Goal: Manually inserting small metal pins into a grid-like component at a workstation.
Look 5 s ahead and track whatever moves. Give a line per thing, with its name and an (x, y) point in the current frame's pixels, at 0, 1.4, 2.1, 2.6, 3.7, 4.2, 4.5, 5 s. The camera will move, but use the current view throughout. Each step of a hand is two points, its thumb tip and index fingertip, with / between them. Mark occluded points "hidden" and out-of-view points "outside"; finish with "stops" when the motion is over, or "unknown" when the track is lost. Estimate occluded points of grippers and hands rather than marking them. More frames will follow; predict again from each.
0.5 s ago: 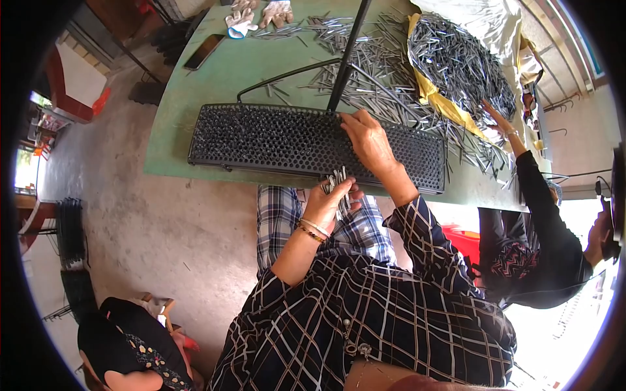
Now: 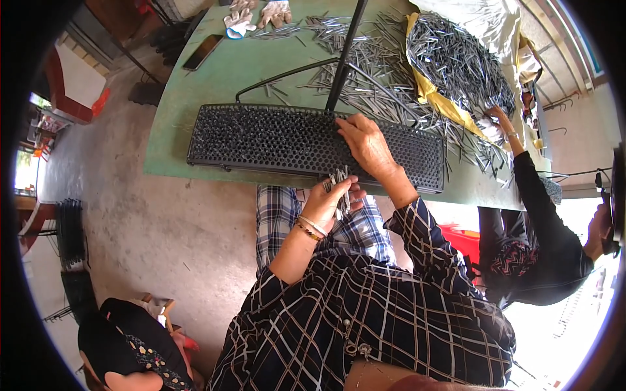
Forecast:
right hand: (344, 133)/(340, 121) (360, 117)/(361, 113) (354, 132)/(357, 124) (346, 145)/(346, 145) (333, 133)/(334, 123) (335, 132)/(334, 123) (338, 132)/(337, 122) (333, 148)/(336, 146)

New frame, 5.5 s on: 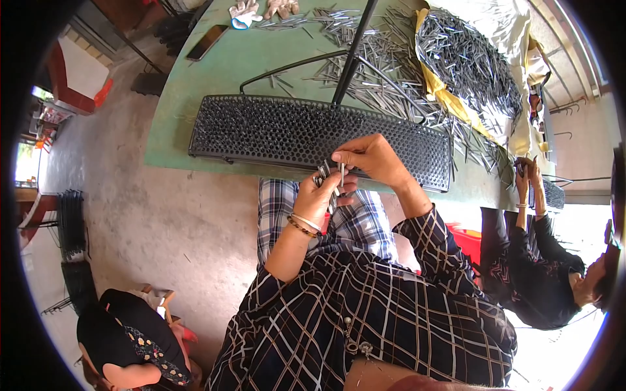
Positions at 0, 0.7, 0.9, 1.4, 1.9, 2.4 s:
bundle of metal pins: (329, 184) (332, 190) (331, 192) (334, 194) (339, 195) (332, 190)
left hand: (339, 173)/(347, 170) (341, 182)/(351, 177) (341, 185)/(350, 179) (343, 186)/(350, 184) (347, 187)/(355, 185) (340, 181)/(350, 175)
right hand: (339, 155)/(339, 154) (340, 118)/(343, 114) (342, 118)/(346, 113) (333, 130)/(336, 122) (332, 129)/(332, 122) (338, 133)/(339, 126)

